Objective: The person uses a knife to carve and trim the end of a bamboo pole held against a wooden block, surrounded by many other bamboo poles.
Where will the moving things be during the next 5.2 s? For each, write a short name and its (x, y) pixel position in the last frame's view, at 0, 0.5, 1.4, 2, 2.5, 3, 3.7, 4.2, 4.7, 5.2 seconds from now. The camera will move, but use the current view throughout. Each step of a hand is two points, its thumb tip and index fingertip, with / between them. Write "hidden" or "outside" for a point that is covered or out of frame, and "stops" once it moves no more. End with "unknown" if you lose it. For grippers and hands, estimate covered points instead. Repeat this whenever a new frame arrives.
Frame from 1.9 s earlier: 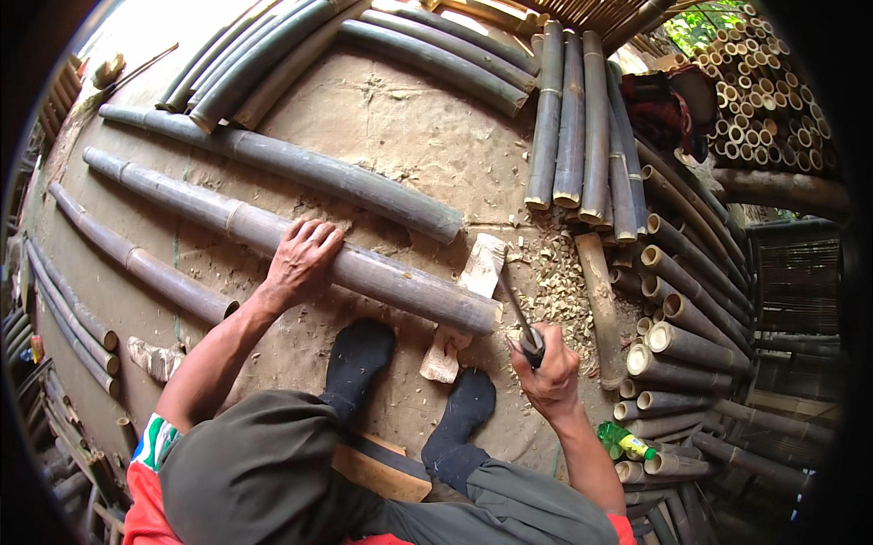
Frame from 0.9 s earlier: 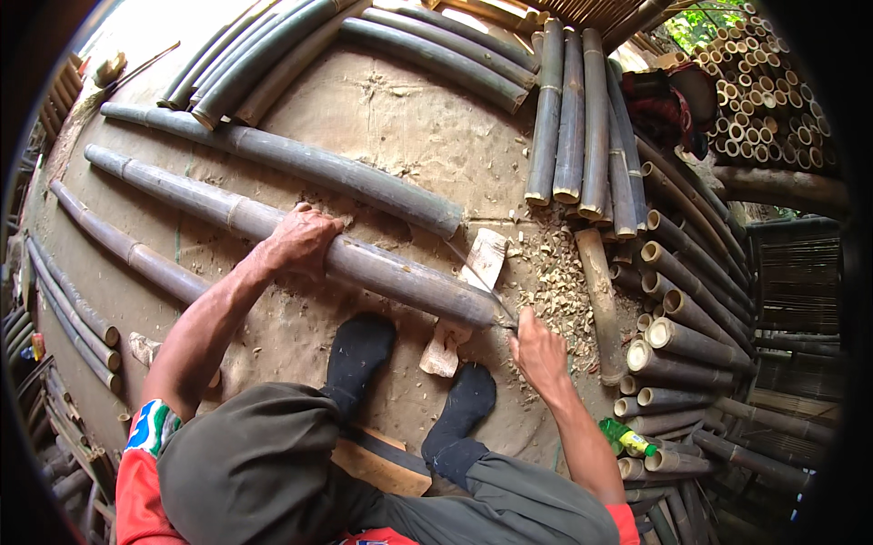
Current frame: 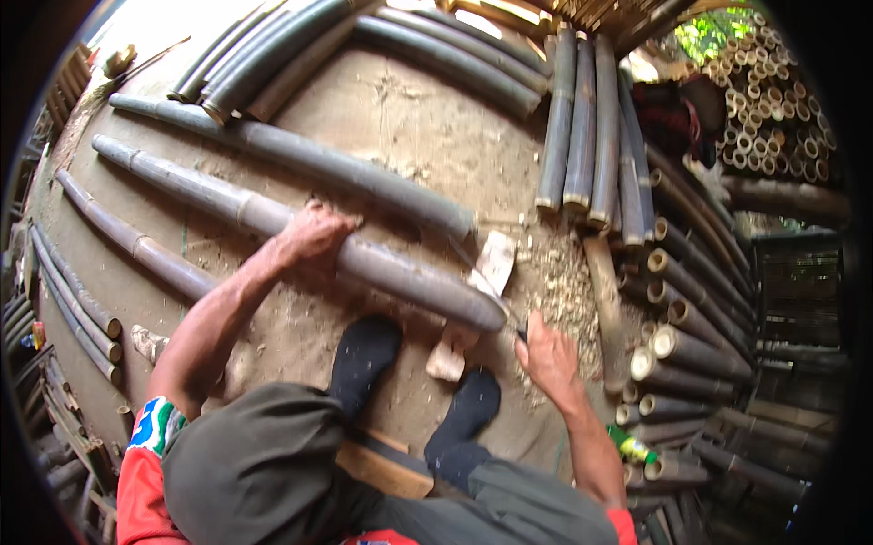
large black-handled knife: (495, 296) (499, 288) (509, 298) (507, 282) (524, 318) (530, 309) (523, 299) (520, 316) (516, 310) (523, 304)
left hand: (333, 275)/(348, 240) (331, 274)/(344, 239) (341, 266)/(355, 236) (333, 282)/(350, 242) (342, 265)/(352, 239) (348, 250)/(355, 230) (336, 275)/(350, 231) (345, 263)/(350, 234) (340, 252)/(347, 230) (333, 252)/(344, 228)

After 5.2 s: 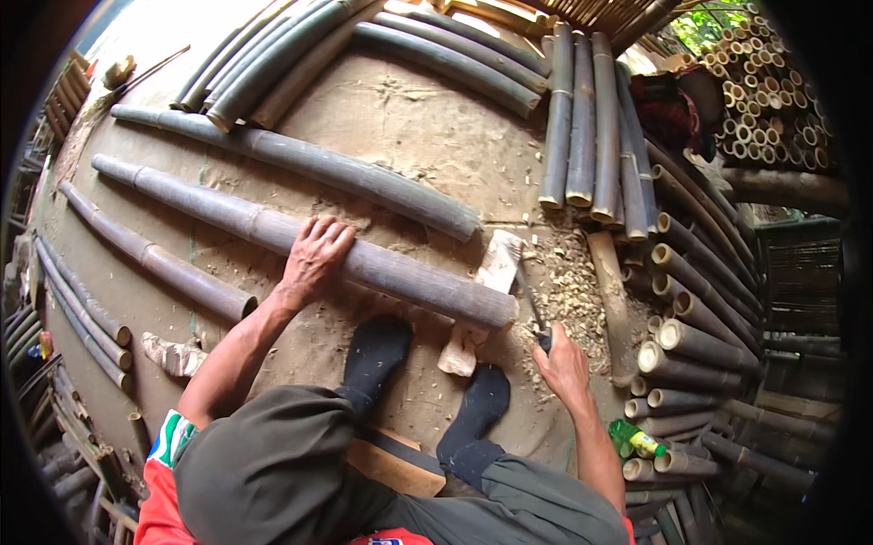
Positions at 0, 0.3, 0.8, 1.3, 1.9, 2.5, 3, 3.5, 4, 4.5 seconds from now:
long purplish-grey bamboo pole: (273, 229) (280, 221) (293, 230) (429, 270) (456, 231) (472, 240) (459, 240) (465, 242) stops
large black-handled knife: (532, 302) (549, 321) (556, 331) (556, 331) (547, 325) (607, 353) (599, 273) (630, 271) (582, 259) (583, 260)
left hand: (344, 255)/(354, 231) (338, 381)/(346, 373) (330, 399)/(332, 401) (245, 215)/(256, 178) (360, 239)/(375, 201) (402, 251)/(412, 216) (391, 241)/(402, 212) (414, 240)/(422, 215) (410, 248)/(421, 217) (415, 256)/(429, 218)
right hand: (539, 342)/(555, 332) (541, 363)/(558, 355) (510, 318)/(509, 328) (657, 353)/(652, 353) (520, 365)/(548, 361) (562, 375)/(553, 377) (547, 324)/(577, 299) (585, 313)/(608, 295) (573, 310)/(594, 282) (570, 316)/(588, 290)

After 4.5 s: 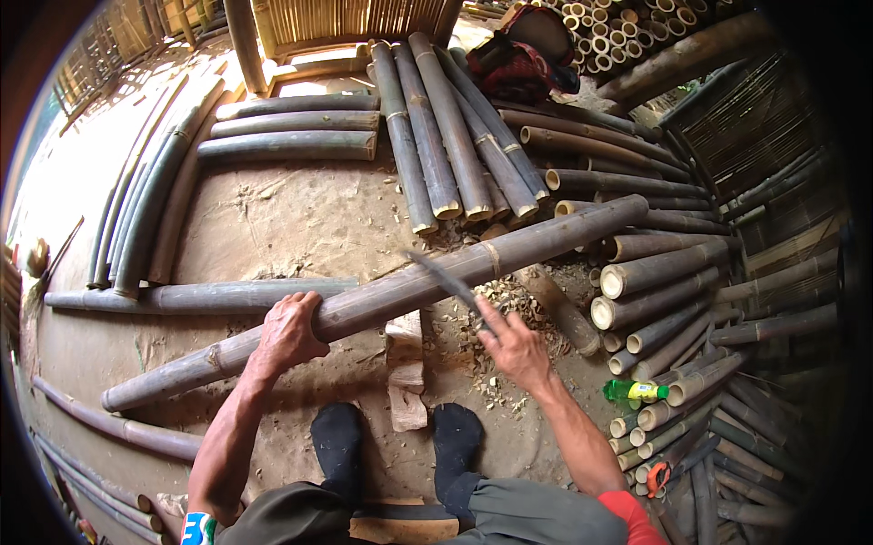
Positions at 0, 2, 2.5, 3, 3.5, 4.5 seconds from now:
long purplish-grey bamboo pole: (374, 301) (394, 295) (398, 293) (399, 294) (400, 293) (420, 290)
large black-handled knife: (452, 283) (549, 272) (513, 279) (496, 289) (534, 262) (596, 254)
left hand: (323, 344)/(318, 305) (341, 327)/(340, 286) (351, 335)/(351, 292) (357, 331)/(358, 288) (361, 333)/(362, 287) (348, 325)/(341, 292)
right hand: (493, 326)/(499, 291) (529, 293)/(535, 294) (510, 304)/(523, 301) (515, 301)/(529, 300) (545, 298)/(551, 304) (543, 285)/(550, 294)

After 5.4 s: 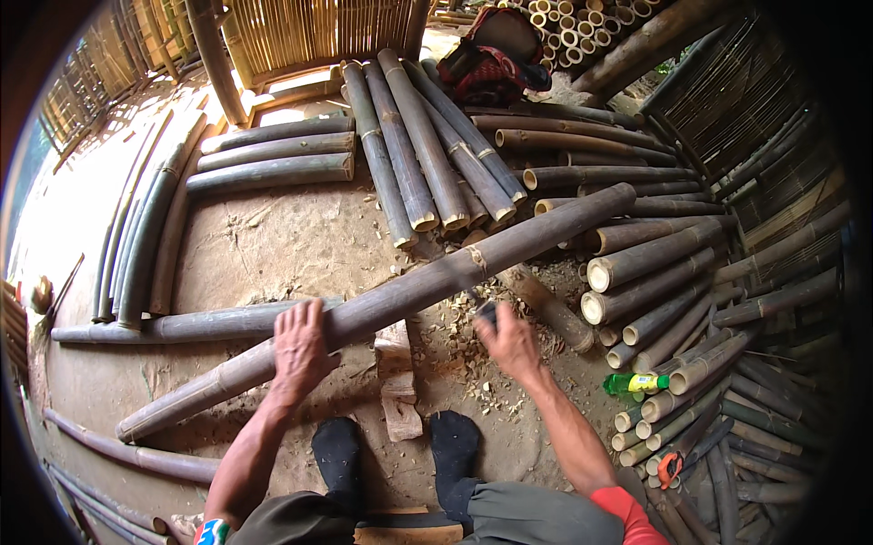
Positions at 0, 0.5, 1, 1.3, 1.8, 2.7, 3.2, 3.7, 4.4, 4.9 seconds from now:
long purplish-grey bamboo pole: (379, 305) (381, 304) (377, 304) (379, 303) (378, 303) (379, 301) (378, 298) (379, 297) (380, 309) (429, 292)
large black-handled knife: (464, 283) (475, 282) (454, 286) (459, 287) (462, 285) (452, 277) (439, 277) (517, 293) (470, 300) (466, 283)
left hand: (330, 347)/(319, 310) (350, 339)/(342, 303) (351, 334)/(342, 300) (358, 336)/(343, 303) (353, 333)/(342, 298) (354, 341)/(344, 299) (356, 329)/(347, 294) (264, 361)/(261, 329) (290, 370)/(277, 326) (353, 352)/(341, 320)
right hand: (483, 315)/(495, 316) (477, 314)/(494, 312) (479, 315)/(494, 313) (482, 313)/(497, 312) (471, 314)/(487, 311) (477, 313)/(494, 310) (473, 309)/(493, 307) (508, 338)/(514, 341) (474, 350)/(490, 347) (468, 332)/(488, 328)

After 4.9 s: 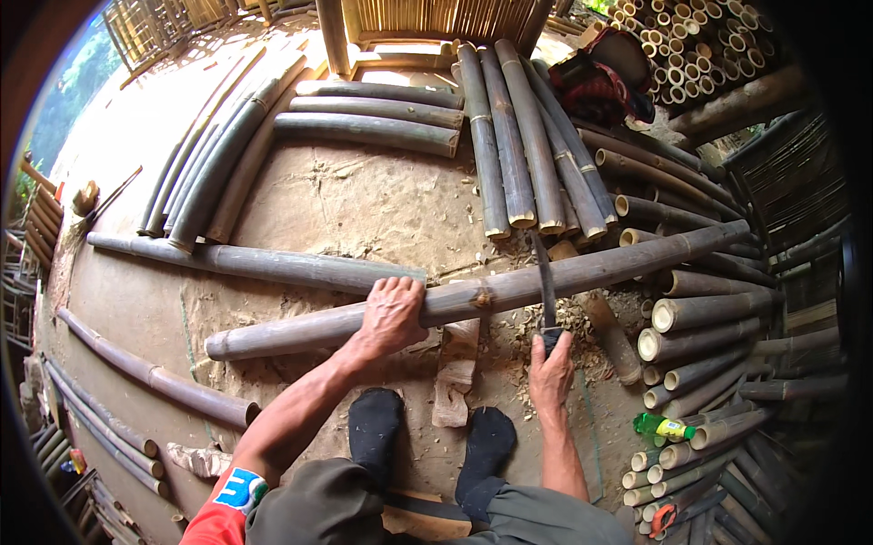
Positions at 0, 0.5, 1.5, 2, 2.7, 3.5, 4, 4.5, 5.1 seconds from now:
long purplish-grey bamboo pole: (511, 289) (521, 287) (562, 292) (560, 291) (567, 292) (561, 291) (558, 290) (552, 287) (558, 291)
large black-handled knife: (547, 290) (588, 297) (563, 284) (548, 311) (610, 286) (576, 297) (529, 305) (513, 306) (568, 291)
left hand: (421, 328)/(417, 294) (357, 328)/(359, 303) (430, 353)/(426, 322) (429, 350)/(426, 320) (430, 353)/(425, 319) (404, 351)/(406, 314) (399, 351)/(404, 315) (400, 353)/(407, 312) (407, 360)/(412, 313)
right hand: (538, 337)/(555, 339) (571, 342)/(584, 342) (565, 329)/(576, 330) (566, 332)/(575, 330) (579, 322)/(583, 328) (569, 327)/(578, 326) (552, 336)/(561, 338) (552, 337)/(563, 335) (562, 332)/(573, 332)

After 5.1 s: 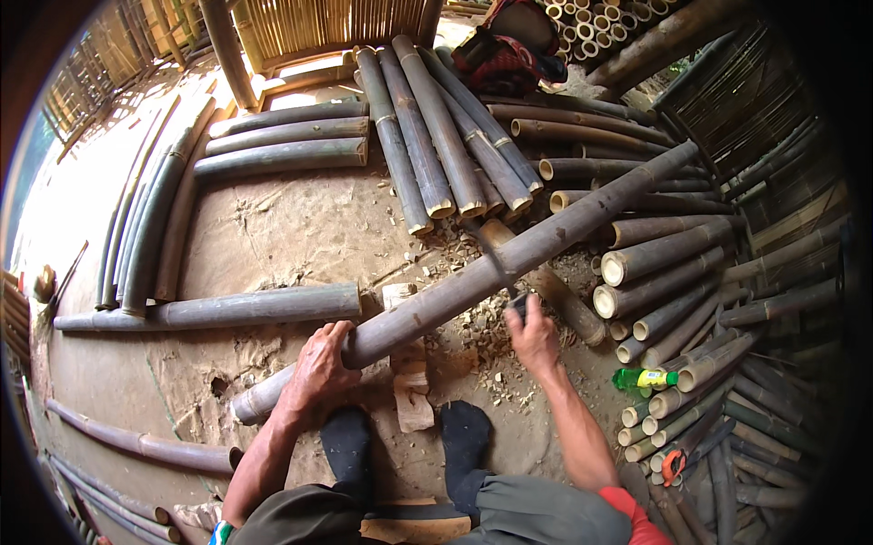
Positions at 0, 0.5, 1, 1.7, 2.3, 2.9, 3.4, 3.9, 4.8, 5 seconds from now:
large black-handled knife: (501, 268) (459, 291) (473, 287) (497, 273) (535, 256) (548, 252) (516, 269) (486, 284) (505, 260) (449, 293)
left hand: (357, 375)/(350, 328) (352, 369)/(346, 333) (355, 367)/(349, 326) (352, 371)/(345, 336) (357, 369)/(353, 330) (353, 377)/(343, 329) (352, 373)/(344, 332) (355, 374)/(347, 325) (340, 378)/(329, 336) (334, 380)/(325, 337)
right hand: (504, 311)/(516, 307) (500, 312)/(510, 307) (497, 318)/(510, 311) (502, 319)/(517, 307) (533, 298)/(541, 297) (520, 302)/(529, 299) (516, 302)/(525, 301) (506, 306)/(515, 309) (517, 302)/(524, 300) (497, 310)/(511, 306)

